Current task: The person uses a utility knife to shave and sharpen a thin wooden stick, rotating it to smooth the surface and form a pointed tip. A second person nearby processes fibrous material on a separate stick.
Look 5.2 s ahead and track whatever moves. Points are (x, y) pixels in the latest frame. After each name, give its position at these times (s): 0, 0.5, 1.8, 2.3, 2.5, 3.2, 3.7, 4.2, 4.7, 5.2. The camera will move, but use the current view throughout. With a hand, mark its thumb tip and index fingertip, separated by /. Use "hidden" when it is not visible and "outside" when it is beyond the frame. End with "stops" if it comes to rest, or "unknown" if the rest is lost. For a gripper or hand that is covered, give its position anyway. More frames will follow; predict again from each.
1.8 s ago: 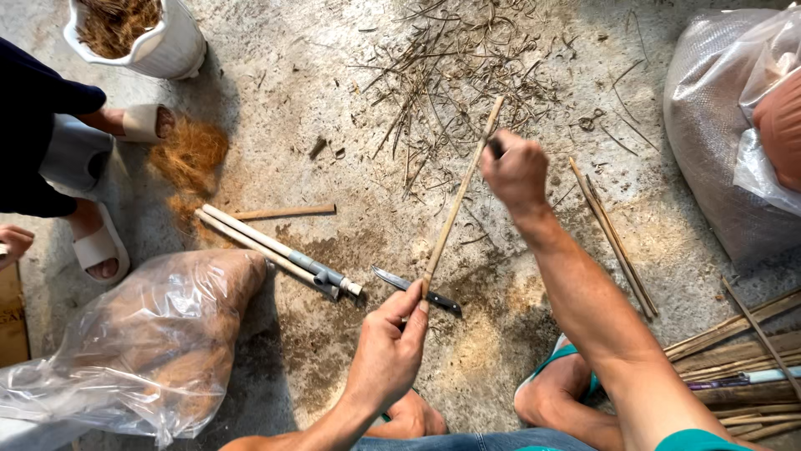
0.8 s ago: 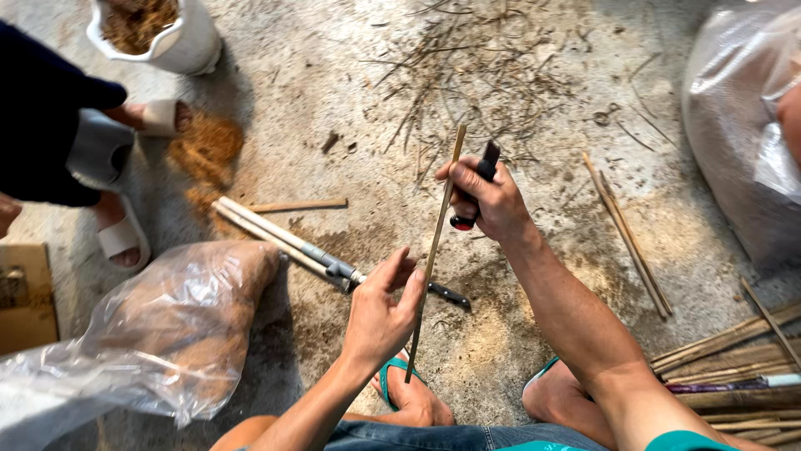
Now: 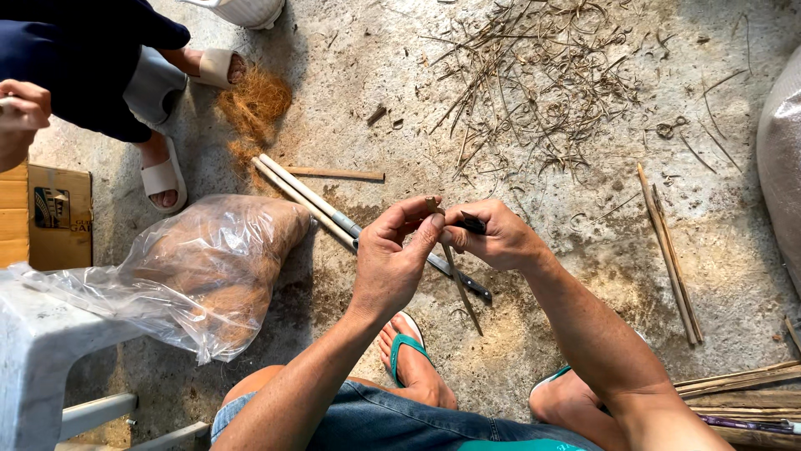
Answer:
thin wooden stick: (453, 267) (466, 267) (464, 271) (456, 269) (441, 262) (434, 250) (406, 247) (343, 241) (358, 257) (356, 261)
black and red utility knife: (473, 227) (477, 222) (474, 223) (477, 225) (491, 210) (464, 233) (491, 203) (483, 209) (471, 219) (496, 214)
left hand: (438, 222)/(437, 202) (432, 217)/(442, 199) (426, 213)/(441, 198) (434, 219)/(442, 204) (422, 212)/(430, 194) (408, 207)/(420, 182) (390, 200)/(401, 177) (401, 204)/(400, 176) (423, 212)/(424, 188) (427, 219)/(425, 194)
right hand: (443, 237)/(436, 234) (444, 236)/(448, 234) (444, 233)/(441, 231) (448, 233)/(442, 233) (455, 217)/(449, 220) (435, 249)/(427, 243) (456, 208)/(462, 217) (449, 217)/(470, 220) (464, 220)/(442, 207) (463, 215)/(484, 219)

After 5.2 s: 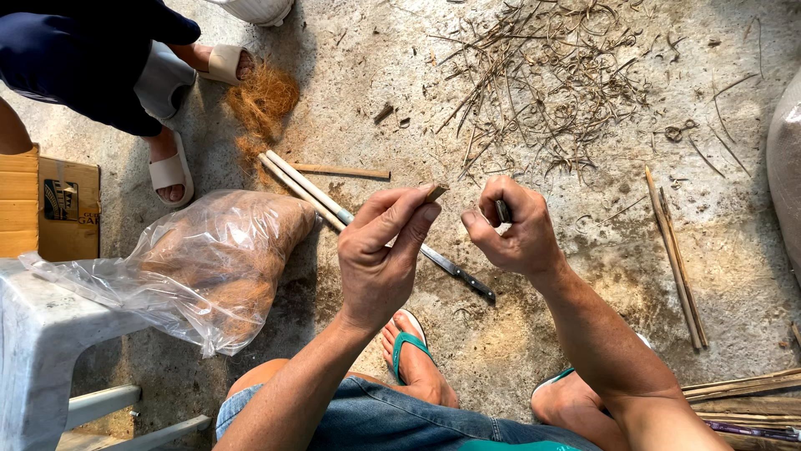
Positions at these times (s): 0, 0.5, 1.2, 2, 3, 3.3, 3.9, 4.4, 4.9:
thin wooden stick: (363, 258) (338, 251) (370, 266) (425, 300) (420, 317) (415, 322) (419, 327) (409, 326) (419, 322)
black and red utility knife: (503, 214) (498, 210) (491, 204) (487, 211) (484, 202) (481, 209) (480, 204) (546, 175) (485, 211)
left hand: (435, 217)/(433, 192) (402, 189)/(399, 163) (439, 196)/(445, 176) (451, 212)/(457, 184) (456, 225)/(463, 206) (457, 225)/(464, 207) (458, 226)/(458, 209) (459, 227)/(471, 220) (466, 217)/(476, 206)
right hand: (470, 215)/(491, 219) (464, 204)/(486, 218) (464, 192)/(487, 209) (453, 201)/(477, 208) (472, 191)/(479, 199) (464, 202)/(475, 213) (468, 186)/(475, 194) (528, 169)/(538, 189) (462, 197)/(478, 208)

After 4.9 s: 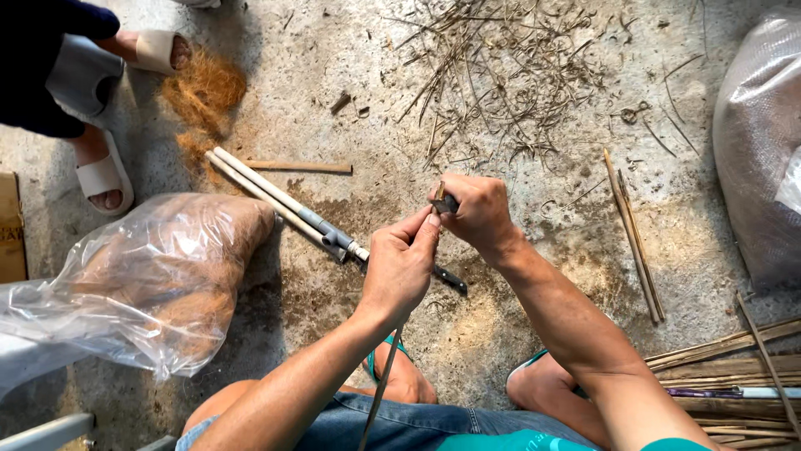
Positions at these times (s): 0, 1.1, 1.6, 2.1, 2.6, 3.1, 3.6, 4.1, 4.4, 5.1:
black and red utility knife: (456, 204) (447, 193) (458, 198) (481, 169) (447, 210) (472, 165) (446, 214) (475, 186) (443, 213) (442, 217)
left hand: (439, 214)/(448, 201) (426, 215)/(433, 202) (424, 218)/(429, 204) (433, 241)/(438, 230) (428, 227)/(433, 213) (426, 232)/(428, 213) (421, 227)/(426, 205) (422, 231)/(425, 206) (423, 228)/(436, 232) (420, 232)/(435, 239)
right hand: (431, 191)/(448, 201) (430, 171)/(443, 189) (441, 184)/(452, 196) (460, 159)/(475, 171) (420, 197)/(440, 203) (459, 157)/(464, 173) (416, 209)/(438, 211) (452, 173)/(469, 188) (414, 210)/(439, 212) (415, 214)/(439, 216)

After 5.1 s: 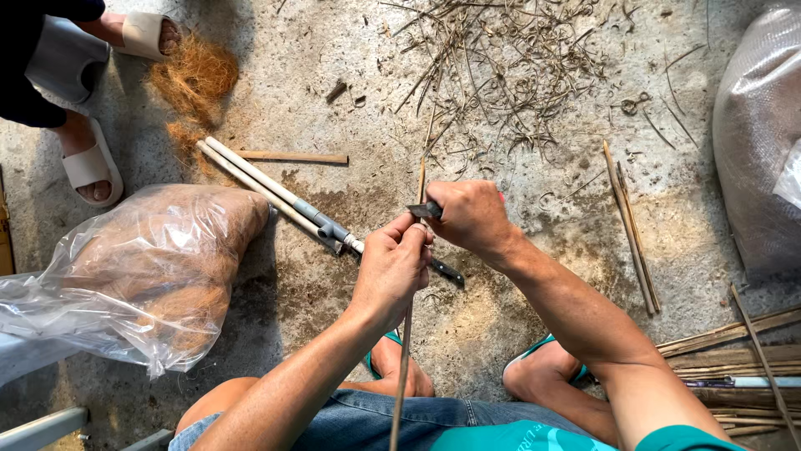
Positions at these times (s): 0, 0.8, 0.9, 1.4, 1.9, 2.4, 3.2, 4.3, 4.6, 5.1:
black and red utility knife: (446, 208) (460, 183) (475, 163) (447, 200) (483, 143) (455, 184) (449, 204) (449, 192) (490, 152) (454, 200)
left hand: (424, 223)/(439, 230) (433, 234)/(447, 224) (441, 236)/(455, 228) (423, 218)/(437, 227) (433, 230)/(447, 229) (429, 235)/(444, 222) (425, 225)/(441, 219) (423, 225)/(423, 204) (430, 232)/(440, 216) (429, 230)/(431, 208)
right hand: (418, 205)/(442, 207) (433, 177)/(456, 184) (452, 155)/(468, 170) (428, 191)/(442, 196) (460, 139)/(467, 153) (432, 167)/(450, 184) (423, 191)/(441, 195) (414, 184)/(443, 191) (460, 134)/(478, 143) (434, 180)/(453, 194)

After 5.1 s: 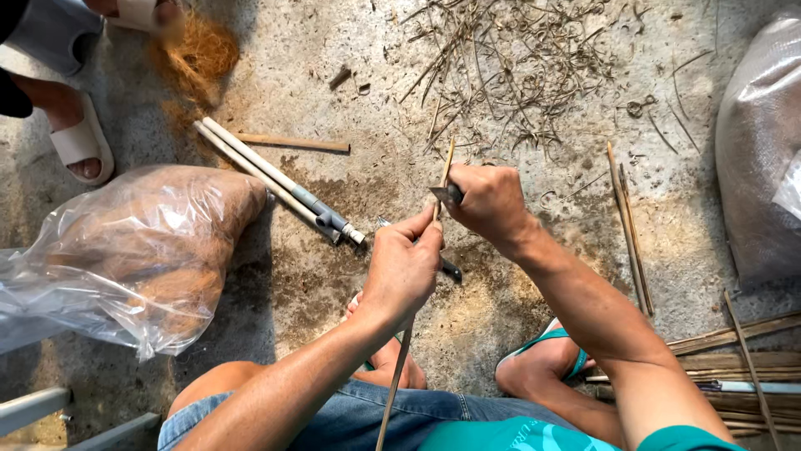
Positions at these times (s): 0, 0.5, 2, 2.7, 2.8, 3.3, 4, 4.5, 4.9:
thin wooden stick: (413, 308) (412, 310) (415, 304) (416, 301) (415, 296) (420, 300) (435, 307) (422, 307) (419, 308)
black and red utility knife: (463, 194) (466, 177) (478, 169) (461, 173) (463, 167) (468, 191) (513, 131) (469, 183) (492, 160)
left hand: (440, 223)/(441, 201) (436, 227)/(443, 200) (441, 224)/(455, 209) (439, 212)/(452, 197) (436, 210)/(448, 194) (442, 218)/(458, 205) (460, 239)/(474, 228) (441, 227)/(457, 217) (440, 230)/(458, 224)
right hand: (444, 172)/(461, 188) (443, 163)/(463, 176) (458, 154)/(468, 172) (433, 162)/(458, 169) (434, 160)/(459, 166) (457, 168)/(462, 185) (503, 124)/(506, 144) (441, 168)/(458, 178) (475, 151)/(483, 169)

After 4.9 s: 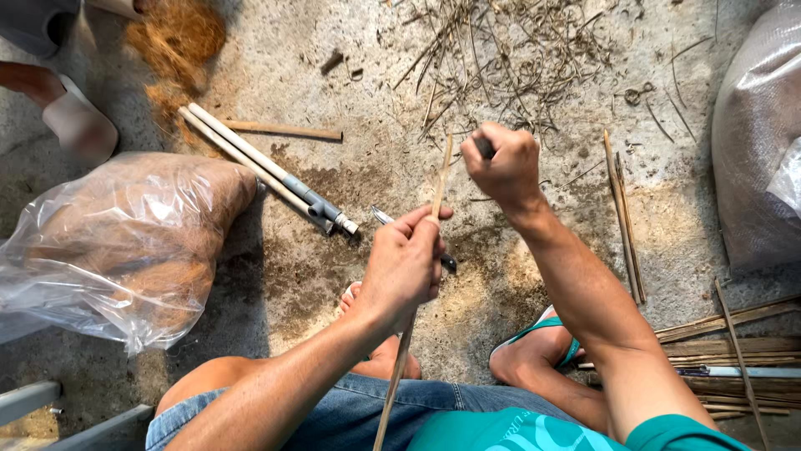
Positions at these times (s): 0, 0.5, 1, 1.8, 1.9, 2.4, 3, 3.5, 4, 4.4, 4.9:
thin wooden stick: (414, 301) (421, 303) (418, 299) (421, 295) (424, 294) (402, 269) (425, 231) (433, 237) (438, 247) (439, 255) (432, 237)
black and red utility knife: (488, 149) (484, 146) (477, 163) (494, 160) (487, 155) (469, 180) (483, 161) (470, 163) (484, 152) (480, 160) (500, 159)
left hand: (435, 221)/(454, 216) (444, 223)/(463, 220) (441, 221)/(460, 215) (445, 232)/(465, 226) (450, 233)/(469, 231) (420, 200)/(432, 194) (429, 225)/(447, 232) (438, 224)/(458, 228) (444, 234)/(464, 244) (445, 239)/(464, 249) (440, 226)/(455, 227)
right hand: (471, 140)/(479, 158) (471, 126)/(477, 147) (457, 146)/(471, 168) (474, 151)/(485, 167) (474, 138)/(481, 156) (449, 154)/(433, 162) (452, 148)/(454, 165) (451, 140)/(464, 163) (467, 135)/(476, 159) (469, 133)/(479, 157) (482, 129)/(476, 155)

